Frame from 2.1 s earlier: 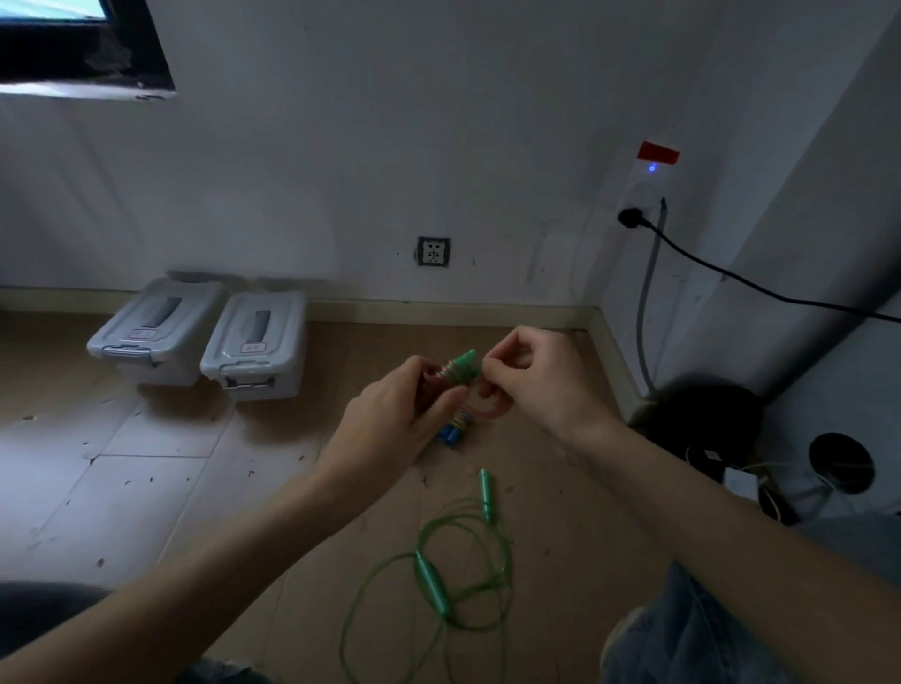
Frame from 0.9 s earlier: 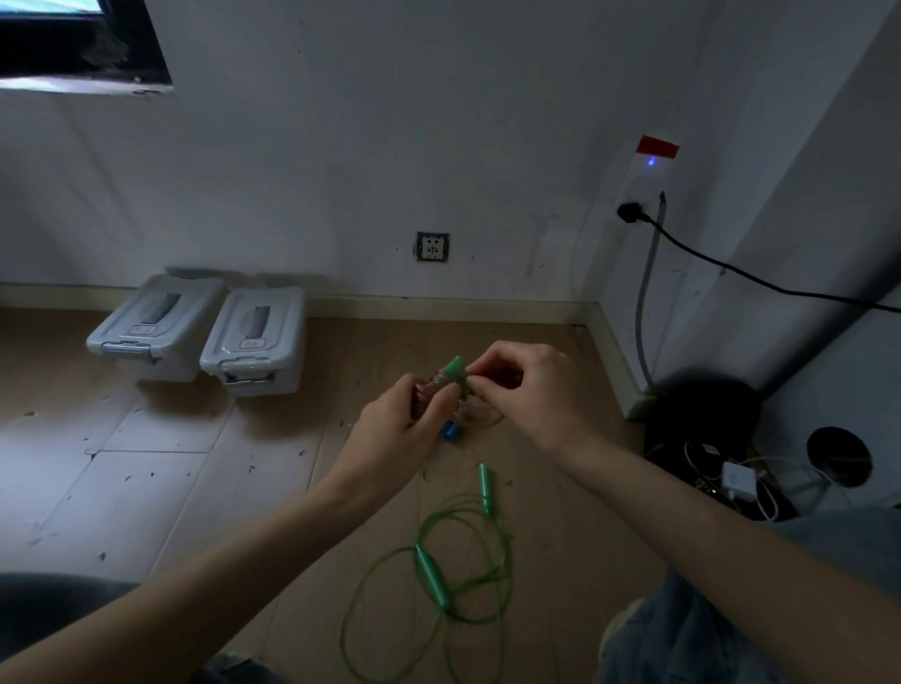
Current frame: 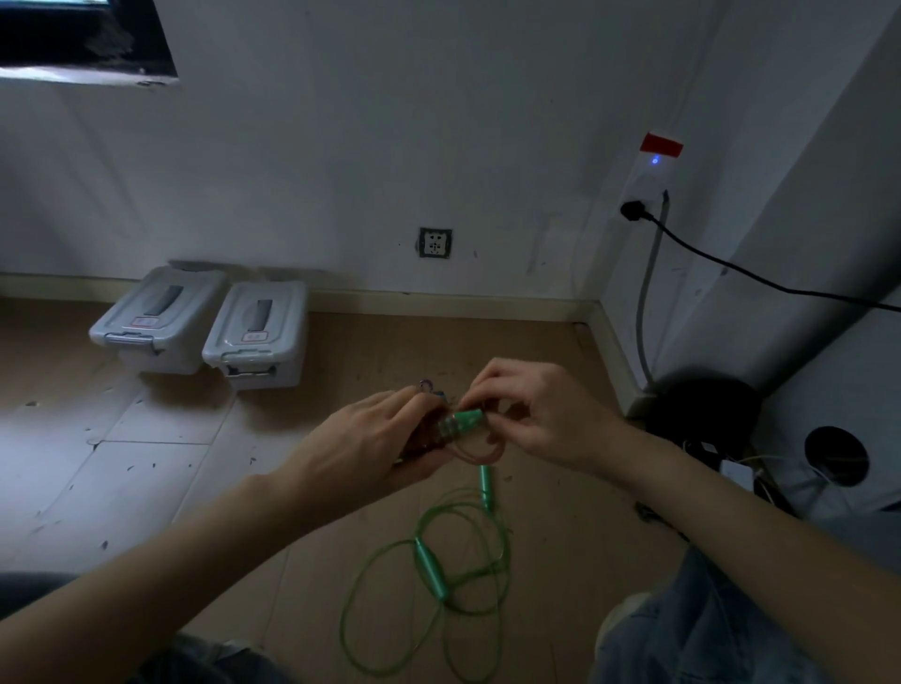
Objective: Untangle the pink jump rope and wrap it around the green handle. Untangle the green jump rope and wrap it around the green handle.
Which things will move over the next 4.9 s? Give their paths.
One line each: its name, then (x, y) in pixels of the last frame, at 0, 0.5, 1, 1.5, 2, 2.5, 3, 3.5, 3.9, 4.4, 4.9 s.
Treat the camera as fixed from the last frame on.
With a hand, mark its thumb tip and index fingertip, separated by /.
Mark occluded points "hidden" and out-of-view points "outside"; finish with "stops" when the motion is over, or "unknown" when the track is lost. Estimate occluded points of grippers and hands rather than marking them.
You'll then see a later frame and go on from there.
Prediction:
pink jump rope with green handles: (432, 433) (448, 495) (449, 496) (459, 450) (398, 418) (396, 441) stops
green jump rope with green handles: (449, 560) (449, 560) (449, 560) (449, 560) (449, 560) (449, 560) (448, 551) (439, 446) (440, 291) (419, 363) (377, 328)
left hand: (457, 454)/(442, 415) (428, 513)/(468, 469) (458, 513)/(466, 458) (475, 466)/(467, 423) (403, 436)/(395, 401) (385, 428)/(381, 421) (436, 567)/(405, 575) (400, 436)/(377, 433) (377, 300)/(359, 294) (420, 357)/(426, 356) (384, 335)/(403, 338)
right hand: (478, 413)/(457, 401) (475, 517)/(473, 499) (466, 400)/(462, 420) (485, 383)/(496, 394) (441, 397)/(446, 405) (442, 428)/(434, 422) (465, 506)/(476, 488) (485, 394)/(488, 391) (500, 247)/(495, 279) (462, 359)/(433, 342) (449, 404)/(450, 421)

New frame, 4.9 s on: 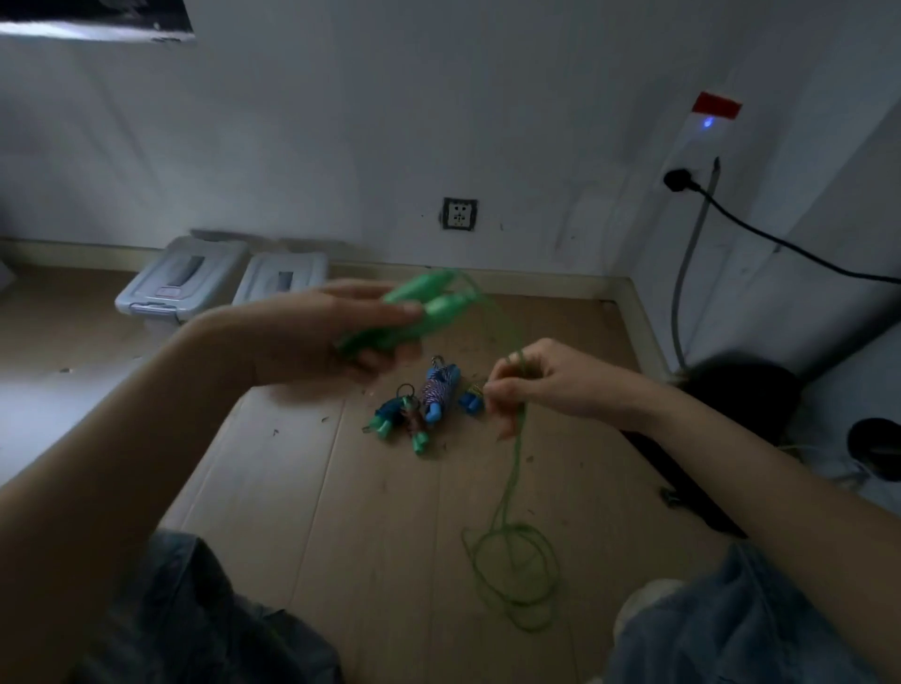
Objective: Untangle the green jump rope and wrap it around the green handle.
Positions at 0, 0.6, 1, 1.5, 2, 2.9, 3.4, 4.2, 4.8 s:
green jump rope with green handles: (411, 310) (361, 303) (433, 350) (445, 463) (464, 446) (438, 439) (438, 513) (442, 504) (435, 509)
left hand: (417, 316)/(435, 319) (374, 305)/(373, 319) (456, 375)/(459, 353) (431, 409)/(418, 473) (455, 445)/(452, 470) (357, 316)/(368, 336) (390, 277)/(413, 292) (446, 423)/(447, 456) (406, 466)/(403, 498)
right hand: (481, 390)/(481, 407) (543, 384)/(547, 401) (496, 294)/(472, 306) (558, 358)/(557, 351) (575, 302)/(563, 324) (578, 316)/(570, 324) (521, 430)/(512, 374) (545, 395)/(547, 322) (561, 378)/(558, 329)

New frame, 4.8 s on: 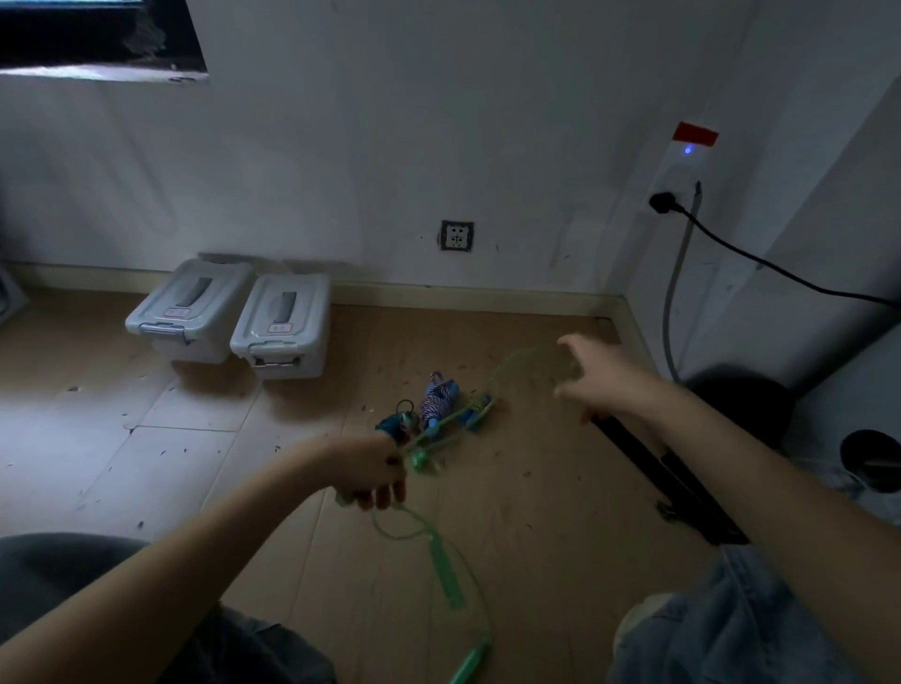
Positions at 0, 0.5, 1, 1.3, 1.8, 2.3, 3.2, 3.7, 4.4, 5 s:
green jump rope with green handles: (429, 515) (424, 457) (450, 483) (440, 431) (429, 401) (462, 415) (426, 551) (421, 560) (466, 348) (381, 341)
left hand: (403, 475)/(400, 506) (420, 481)/(420, 499) (459, 409)/(458, 433) (443, 411)/(445, 422) (429, 425)/(420, 427) (401, 408)/(389, 433) (398, 554)/(387, 547) (402, 553)/(387, 547) (449, 363)/(449, 305) (372, 355)/(357, 356)
right hand: (551, 389)/(548, 343) (537, 327)/(532, 333) (477, 392)/(469, 397) (472, 368)/(463, 369) (522, 313)/(524, 343) (529, 358)/(533, 374) (450, 531)/(444, 528) (443, 564)/(438, 561) (486, 337)/(475, 336) (550, 295)/(549, 300)

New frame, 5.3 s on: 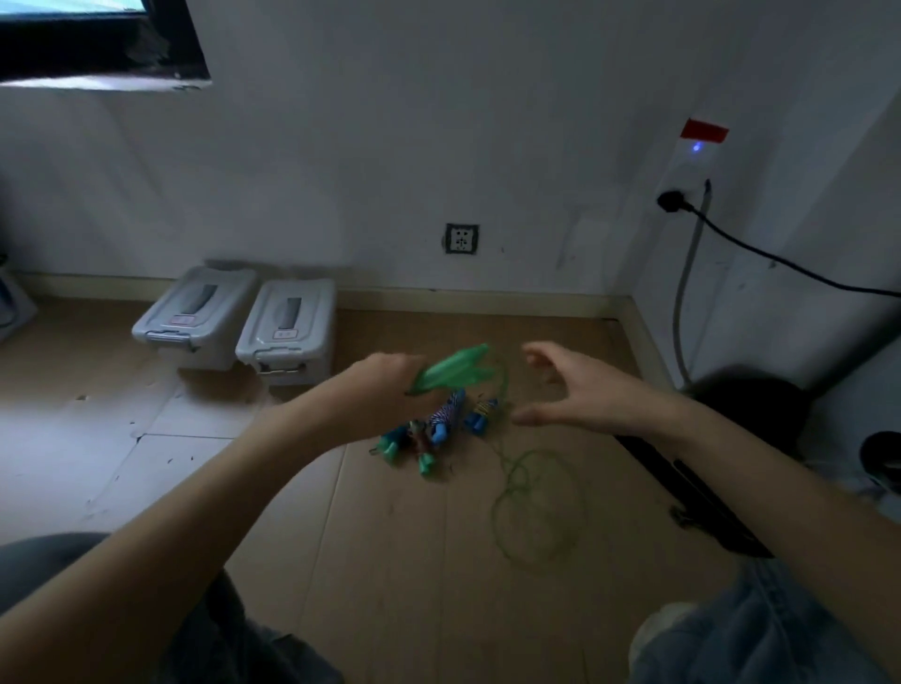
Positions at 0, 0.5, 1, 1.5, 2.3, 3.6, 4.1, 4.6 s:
green jump rope with green handles: (446, 372) (455, 408) (472, 514) (513, 446) (483, 482) (476, 484) (494, 341) (442, 354)
left hand: (446, 387)/(430, 399) (456, 425)/(459, 428) (466, 532)/(460, 534) (507, 484)/(521, 496) (480, 489)/(493, 455) (460, 477)/(468, 452) (492, 372)/(487, 374) (431, 373)/(417, 373)
right hand: (505, 420)/(511, 355) (509, 383)/(510, 407) (489, 494)/(485, 498) (499, 411)/(497, 415) (502, 390)/(510, 427) (504, 371)/(541, 416) (499, 418)/(520, 439) (483, 432)/(525, 473)

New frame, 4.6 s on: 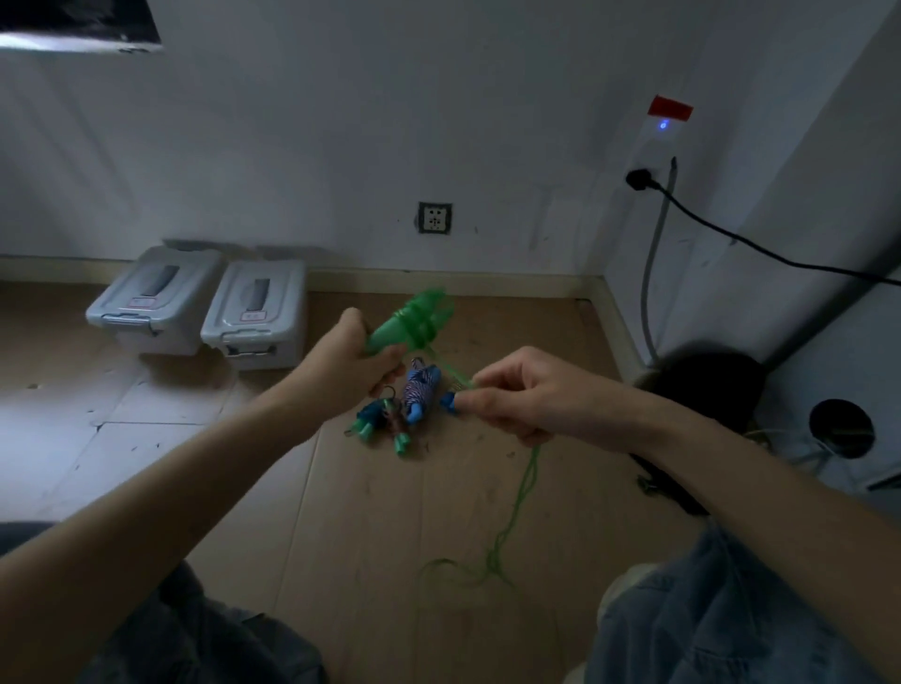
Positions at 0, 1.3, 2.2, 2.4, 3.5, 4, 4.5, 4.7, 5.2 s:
green jump rope with green handles: (410, 324) (444, 387) (431, 350) (451, 415) (498, 461) (421, 335) (493, 322) (407, 288) (497, 397)
left hand: (401, 346)/(386, 346) (431, 407)/(414, 401) (427, 370)/(412, 372) (449, 432)/(436, 423) (473, 455)/(476, 452) (400, 347)/(397, 352) (453, 341)/(489, 337) (390, 300)/(407, 299) (465, 398)/(470, 411)
right hand: (451, 399)/(491, 436) (457, 370)/(497, 404) (435, 411)/(471, 430) (451, 411)/(473, 421) (463, 408)/(494, 416) (448, 374)/(490, 407) (500, 316)/(522, 358) (466, 345)/(507, 383) (483, 328)/(507, 350)

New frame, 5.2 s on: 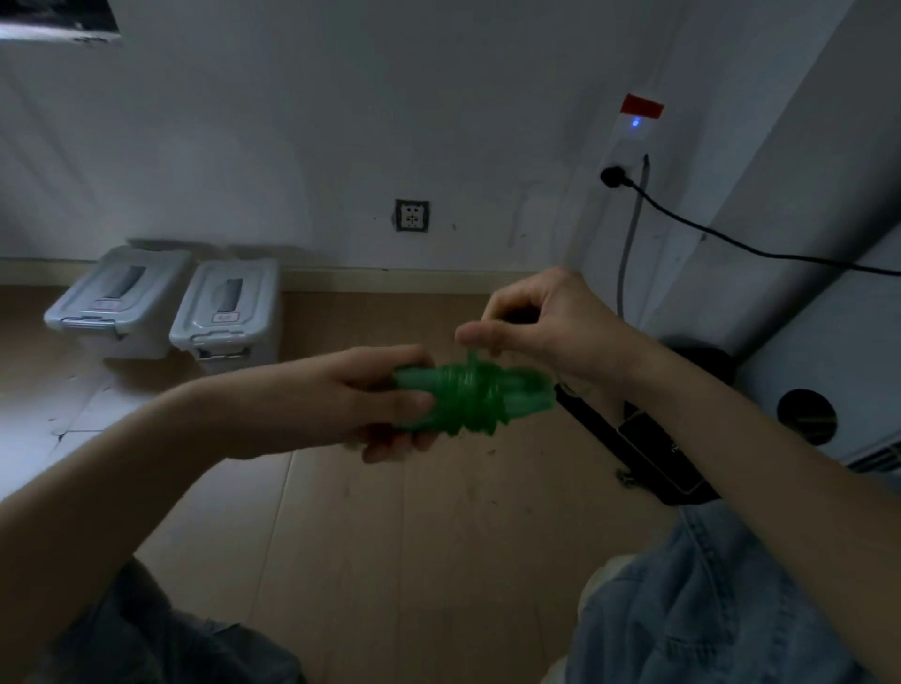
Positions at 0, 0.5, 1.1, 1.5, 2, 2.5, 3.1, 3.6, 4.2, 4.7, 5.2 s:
green jump rope with green handles: (469, 396) (426, 285) (398, 326) (405, 364) (407, 348) (432, 368) (437, 357) (430, 406) (409, 491) (396, 480) (458, 420)
left hand: (436, 399)/(442, 411) (407, 322)/(418, 314) (406, 342)/(389, 289) (414, 359)/(405, 356) (392, 332)/(439, 351) (436, 357)/(448, 363) (445, 382)/(433, 312) (445, 428)/(439, 386) (425, 512)/(429, 486) (397, 507)/(420, 454) (353, 395)/(352, 390)
right hand: (453, 327)/(479, 349) (441, 310)/(433, 307) (447, 327)/(448, 335) (457, 296)/(446, 309) (454, 294)/(456, 286) (451, 311)/(447, 303) (452, 332)/(462, 313) (445, 341)/(439, 349) (463, 467)/(471, 466) (458, 432)/(461, 428) (440, 388)/(430, 388)

